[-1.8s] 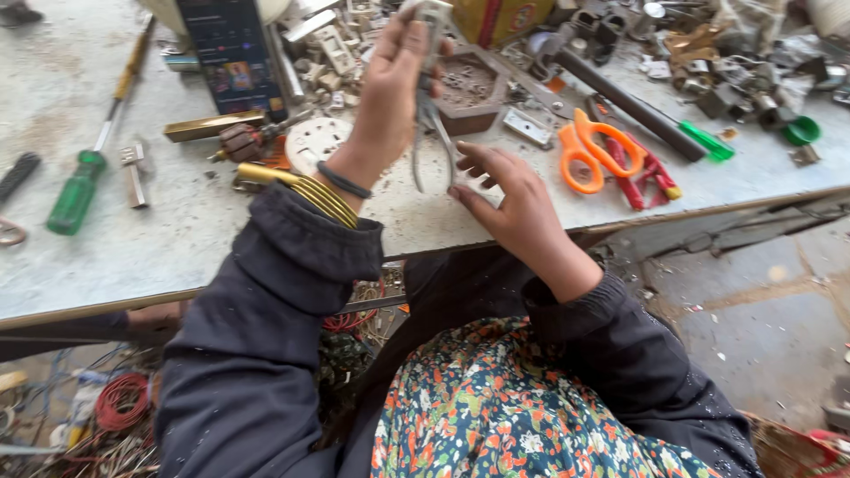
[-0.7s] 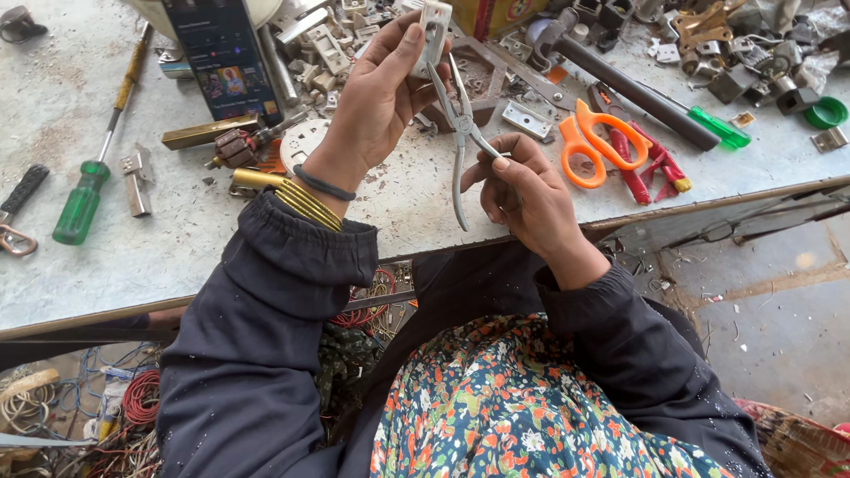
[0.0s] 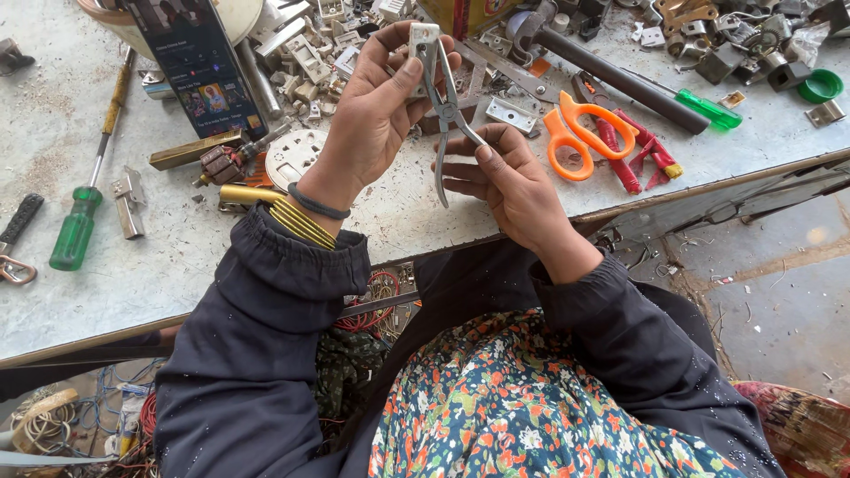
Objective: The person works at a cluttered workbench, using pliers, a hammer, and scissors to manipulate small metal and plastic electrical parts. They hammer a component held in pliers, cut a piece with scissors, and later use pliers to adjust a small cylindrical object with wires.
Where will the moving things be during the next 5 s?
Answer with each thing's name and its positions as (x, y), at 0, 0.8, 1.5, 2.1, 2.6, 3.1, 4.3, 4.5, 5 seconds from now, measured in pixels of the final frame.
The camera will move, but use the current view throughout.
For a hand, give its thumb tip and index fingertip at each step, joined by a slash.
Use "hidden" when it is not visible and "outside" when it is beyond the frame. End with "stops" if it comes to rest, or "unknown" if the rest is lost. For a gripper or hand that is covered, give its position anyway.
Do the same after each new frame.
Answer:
metal long-nose pliers: (446, 112) (453, 111) (461, 167) (461, 167) (461, 167) (461, 167) (462, 163) (464, 163) (500, 102)
white rectangular electrical switch: (422, 53) (400, 51) (468, 115) (478, 136) (480, 133) (488, 133) (436, 78) (430, 69) (412, 51)
left hand: (408, 60)/(420, 30) (386, 42)/(398, 13) (463, 124)/(474, 81) (473, 139)/(492, 103) (476, 138)/(494, 102) (476, 144)/(488, 107) (415, 64)/(453, 62) (408, 59)/(442, 50) (389, 50)/(409, 26)
right hand: (488, 146)/(472, 135) (489, 145)/(477, 130) (486, 130)/(490, 114) (488, 138)/(496, 129) (492, 134)/(498, 126) (499, 134)/(501, 126) (484, 159)/(474, 146) (485, 158)/(474, 148) (516, 121)/(514, 100)

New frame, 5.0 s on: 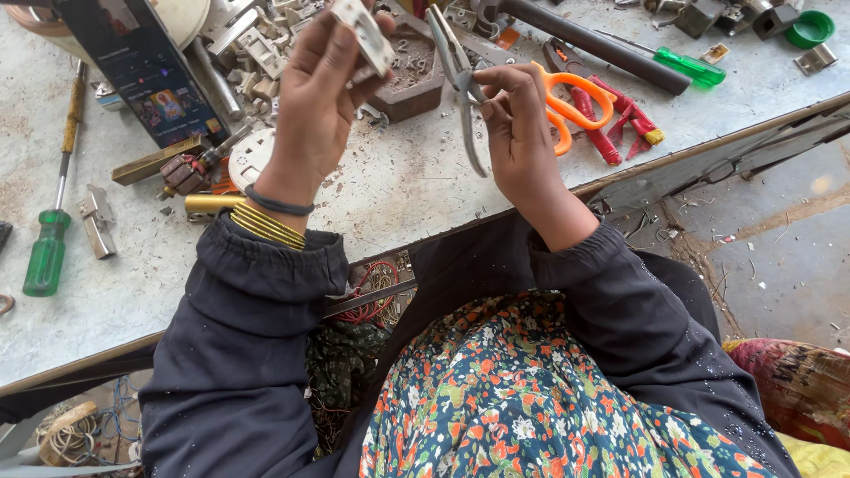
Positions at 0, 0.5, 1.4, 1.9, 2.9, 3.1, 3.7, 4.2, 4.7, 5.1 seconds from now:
metal long-nose pliers: (462, 82) (456, 109) (451, 113) (454, 112) (453, 114) (454, 113) (452, 116) (442, 132) (447, 137) (450, 141)
white rectangular electrical switch: (364, 36) (397, 55) (406, 68) (407, 67) (386, 91) (366, 80) (359, 74) (391, 99) (400, 119) (402, 125)
tiny metal screw terminal: hidden hidden hidden hidden hidden (407, 69) (401, 71) (435, 112) (445, 134) (447, 139)
left hand: (338, 37)/(358, 9) (377, 61)/(397, 24) (389, 72)/(409, 42) (395, 77)/(412, 42) (358, 51)/(396, 79) (338, 41)/(382, 57) (385, 70)/(391, 60) (426, 118)/(427, 102) (440, 143)/(435, 128) (440, 150)/(436, 133)
right hand: (485, 101)/(479, 78) (461, 131)/(462, 98) (441, 152)/(458, 102) (444, 153)/(458, 102) (454, 142)/(457, 103) (456, 143)/(458, 107) (454, 145)/(456, 106) (442, 147)/(451, 111) (448, 145)/(453, 129) (451, 146)/(453, 137)

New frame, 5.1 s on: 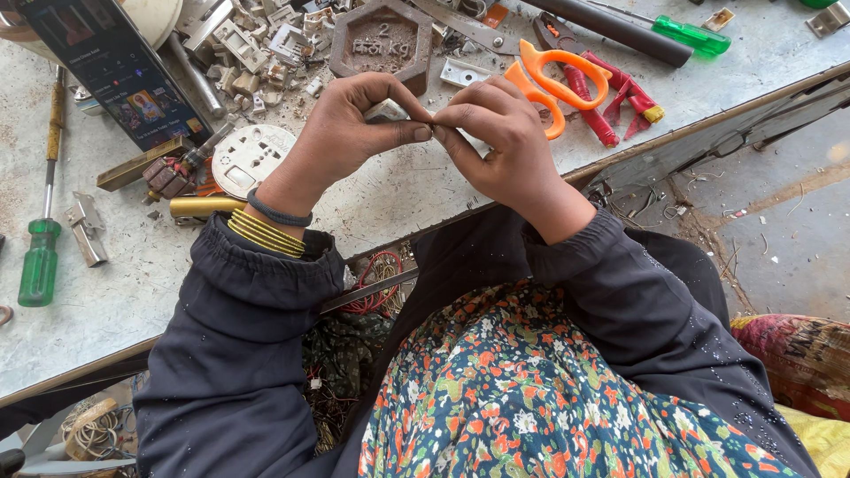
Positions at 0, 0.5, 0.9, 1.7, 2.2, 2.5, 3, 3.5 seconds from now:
white rectangular electrical switch: (385, 112) (385, 107) (388, 108) (393, 112) (397, 114) (401, 120) (393, 105) (390, 106)
left hand: (427, 135)/(422, 118) (426, 130)/(423, 113) (429, 132)/(421, 116) (434, 135)/(424, 119) (437, 135)/(433, 116) (438, 135)/(434, 115) (433, 122)/(432, 103) (432, 122)/(428, 105)
right hand: (438, 131)/(439, 121) (440, 133)/(443, 116) (437, 133)/(444, 117) (444, 129)/(445, 119) (451, 131)/(454, 119) (457, 126)/(458, 117) (472, 97)/(474, 83) (445, 121)/(451, 111)

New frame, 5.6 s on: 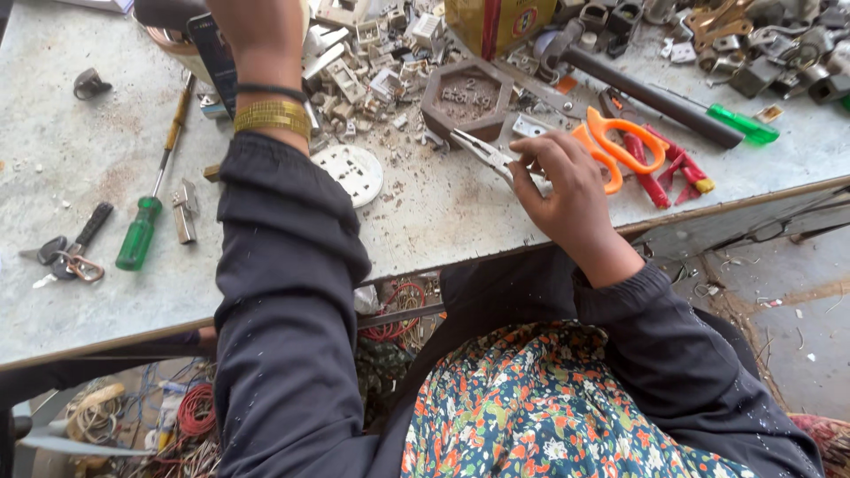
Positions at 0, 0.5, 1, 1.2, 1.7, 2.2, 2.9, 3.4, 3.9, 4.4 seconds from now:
metal long-nose pliers: (502, 162) (473, 160) (476, 191) (476, 191) (436, 214) (432, 231) (444, 245) (428, 250) (445, 248) (454, 254)
left hand: outside (390, 53)/(375, 47) (410, 72)/(393, 33) (459, 87)/(434, 43) (510, 118)/(496, 57) (489, 83)/(483, 56) (223, 185)/(215, 158) (277, 180)/(246, 172) (272, 185)/(241, 169) (274, 192)/(244, 167)
right hand: (515, 167)/(518, 149) (495, 175)/(505, 153) (504, 187)/(501, 177) (501, 189)/(499, 180) (498, 190)/(496, 181) (500, 185)/(503, 182) (496, 186)/(503, 182) (492, 185)/(499, 182) stops

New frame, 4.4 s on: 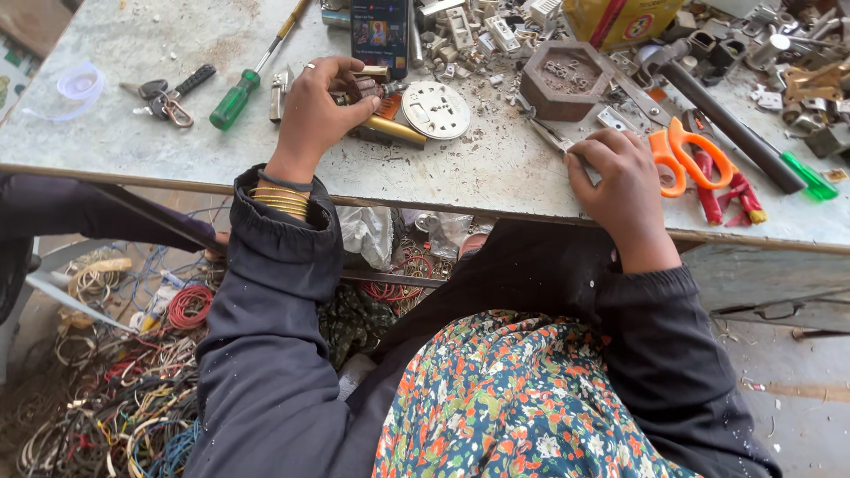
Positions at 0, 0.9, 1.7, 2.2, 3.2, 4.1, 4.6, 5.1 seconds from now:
metal long-nose pliers: (563, 145) (573, 152) (603, 162) stops
small copper-wound motor armature: (364, 89) (351, 65) (243, 382) (186, 458) (278, 328) (487, 438) (456, 437) (340, 422)
left hand: (375, 100)/(358, 69) (361, 85)/(347, 46) (267, 379)/(248, 343) (210, 460)/(181, 450) (315, 341)/(298, 305) (499, 444)/(498, 423) (465, 437)/(470, 422) (344, 415)/(350, 402)
right hand: (569, 157)/(573, 154) (579, 159)/(588, 156) outside/(725, 463) outside outside (642, 194)/(624, 170) (531, 117)/(528, 87) (443, 16)/outside

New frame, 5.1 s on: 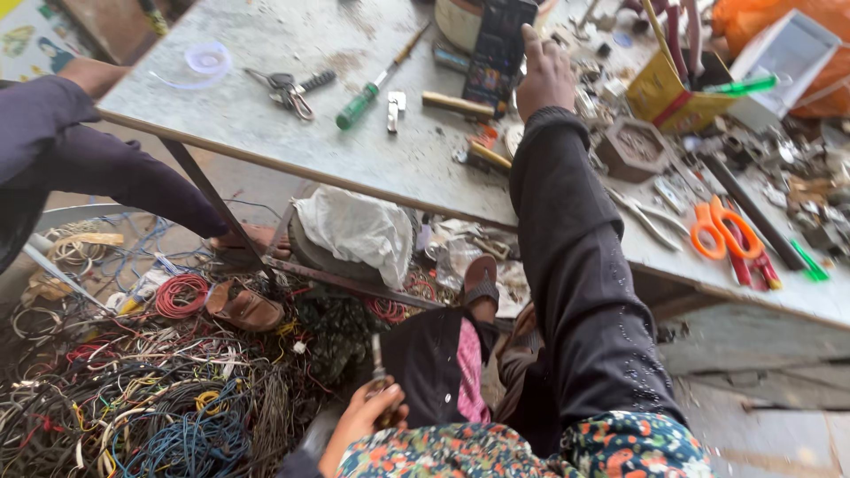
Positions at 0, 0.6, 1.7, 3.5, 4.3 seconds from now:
small copper-wound motor armature: (382, 396) (347, 398) (347, 398) (342, 403) (341, 403)
black smartphone: (501, 50) (501, 50) (487, 74) (462, 72) (466, 74)
left hand: (391, 387)/(389, 381) (352, 391)/(352, 390) (351, 389)/(353, 387) (347, 395)/(351, 395) (346, 394)/(350, 395)
right hand: (537, 74)/(529, 28) (542, 68)/(536, 25) (516, 70)/(509, 67) (502, 68)/(503, 59) (500, 80)/(509, 59)

